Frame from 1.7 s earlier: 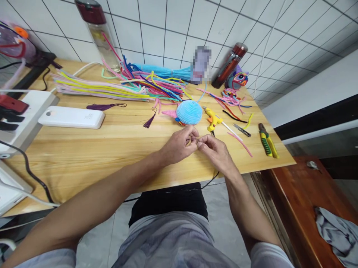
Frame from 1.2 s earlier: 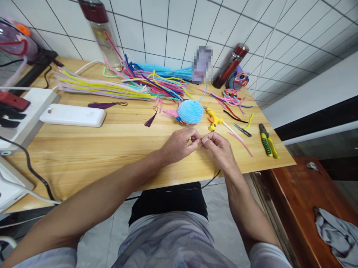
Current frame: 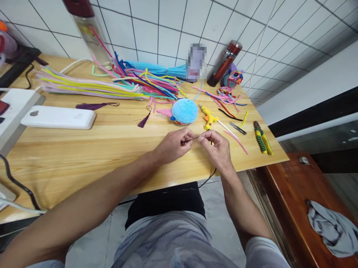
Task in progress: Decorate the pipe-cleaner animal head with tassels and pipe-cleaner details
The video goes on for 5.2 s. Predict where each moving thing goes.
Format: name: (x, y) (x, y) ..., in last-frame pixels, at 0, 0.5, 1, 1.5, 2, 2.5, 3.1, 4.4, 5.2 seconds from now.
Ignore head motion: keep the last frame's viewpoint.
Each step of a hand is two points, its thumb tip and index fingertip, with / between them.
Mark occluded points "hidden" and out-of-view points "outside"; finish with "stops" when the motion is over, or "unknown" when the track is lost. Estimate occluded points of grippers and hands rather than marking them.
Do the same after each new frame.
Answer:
yellow hot glue gun: (209, 118) (209, 118) (209, 118) (209, 118) (209, 118) (209, 118) (209, 118) (217, 112) (213, 140)
small purple tassel: (189, 140) (191, 140) (190, 143) (187, 140) (174, 152) (173, 151) (184, 139) (181, 134) (178, 137)
left hand: (189, 142)/(192, 140) (196, 143)/(194, 140) (193, 146)/(193, 146) (193, 141)/(192, 141) (192, 137)/(189, 136) (193, 135)/(190, 138) (191, 140)/(190, 140) (184, 136)/(185, 137) (177, 138)/(179, 142)
right hand: (200, 137)/(199, 141) (198, 139)/(198, 144) (199, 144)/(198, 148) (212, 129)/(212, 133) (196, 137)/(192, 133) (197, 136)/(193, 138) (196, 136)/(196, 140) (214, 116)/(214, 122) (210, 149)/(206, 147)

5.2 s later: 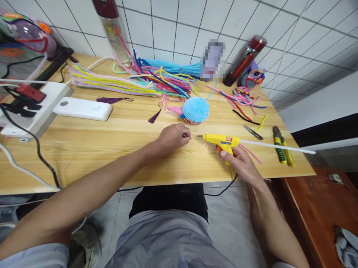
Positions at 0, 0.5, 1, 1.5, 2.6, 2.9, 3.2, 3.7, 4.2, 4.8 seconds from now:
yellow hot glue gun: (224, 142) (217, 141) stops
right hand: (219, 151)/(215, 149) (215, 149)/(210, 147) (214, 150)/(209, 146) stops

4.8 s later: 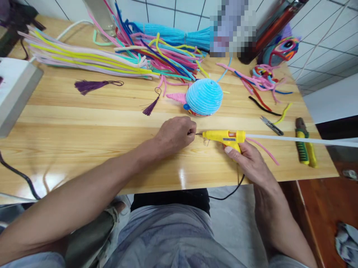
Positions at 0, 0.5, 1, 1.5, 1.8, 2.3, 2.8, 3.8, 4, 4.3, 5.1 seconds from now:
yellow hot glue gun: (228, 138) (228, 138) (228, 138) (231, 137) (244, 138) (259, 117) (242, 111) stops
small purple tassel: (192, 132) (192, 132) (192, 132) (191, 131) (190, 128) (186, 119) (169, 104) (188, 143) (187, 144) (189, 146) (187, 148)
left hand: (188, 133)/(190, 137) (188, 133)/(190, 138) (188, 133)/(190, 138) (188, 132)/(192, 137) (193, 131)/(196, 134) (197, 121)/(196, 125) (186, 98)/(184, 101) (220, 127)/(209, 130) (220, 128)/(210, 131) (224, 135)/(211, 137) (223, 137)/(209, 139)
right hand: (224, 147)/(219, 143) (224, 148)/(219, 143) (224, 148)/(218, 142) (227, 146)/(222, 146) (239, 146)/(232, 148) (260, 120)/(250, 124) (249, 113)/(249, 117) (211, 125)/(215, 121) (213, 126)/(217, 123) (216, 132)/(219, 127) (214, 132)/(216, 131)

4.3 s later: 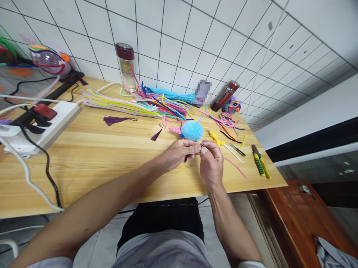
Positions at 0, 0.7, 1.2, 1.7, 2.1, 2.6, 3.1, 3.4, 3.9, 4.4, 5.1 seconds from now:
small purple tassel: (187, 157) (186, 158) (185, 160) (193, 159) (192, 160) (205, 157) (205, 155) (205, 152) (203, 158) (196, 150) hidden
left hand: (204, 147)/(199, 152) (204, 148)/(198, 153) (205, 152)/(199, 155) (173, 126)/(167, 122) (185, 134)/(180, 133) (188, 136)/(186, 139) (187, 133)/(185, 140) (187, 133)/(184, 140) (191, 136)/(187, 141) (191, 144)/(189, 144) (190, 145)/(190, 145)
right hand: (201, 148)/(203, 146) (200, 148)/(201, 148) (201, 147)/(201, 151) (196, 142)/(196, 147) (190, 143)/(190, 148) (199, 141)/(201, 147) (204, 144)/(200, 156) (205, 143)/(199, 155) (198, 146)/(198, 152) (196, 147)/(195, 150) (193, 146)/(192, 149)

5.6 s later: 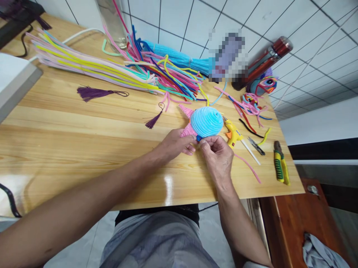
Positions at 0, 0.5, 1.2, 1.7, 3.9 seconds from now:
left hand: (199, 139)/(198, 139) (198, 140)/(198, 139) (198, 141)/(198, 140) (197, 140)/(198, 139) (183, 114)/(178, 117)
right hand: (202, 141)/(202, 143) (202, 142)/(200, 139) (202, 142)/(200, 138) (203, 142)/(197, 140) (245, 164)/(237, 172)

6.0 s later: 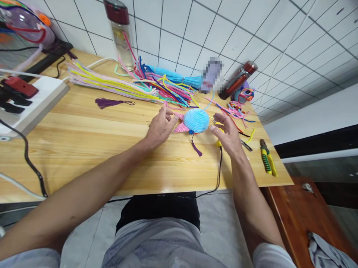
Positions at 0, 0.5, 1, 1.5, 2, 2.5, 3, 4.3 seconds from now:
blue pipe-cleaner animal head with pink ears: (196, 121) (195, 121) (221, 104) (325, 59) (343, 48) (341, 64) (228, 118) (192, 135)
small purple tassel: (196, 148) (196, 148) (192, 132) (247, 132) (283, 143) (284, 147) (192, 145) (179, 150)
left hand: (177, 118)/(173, 116) (178, 119)/(177, 117) (172, 112)/(173, 111) (176, 115)/(176, 117) (177, 117)/(177, 121) (178, 119)/(178, 124) (173, 112)/(176, 119) (161, 115)/(158, 115)
right hand: (208, 126)/(213, 115) (191, 124)/(201, 107) (210, 119)/(246, 90) (331, 84)/(352, 48) outside/(333, 6) outside/(295, 37) (225, 127)/(247, 106) (209, 153)/(222, 141)

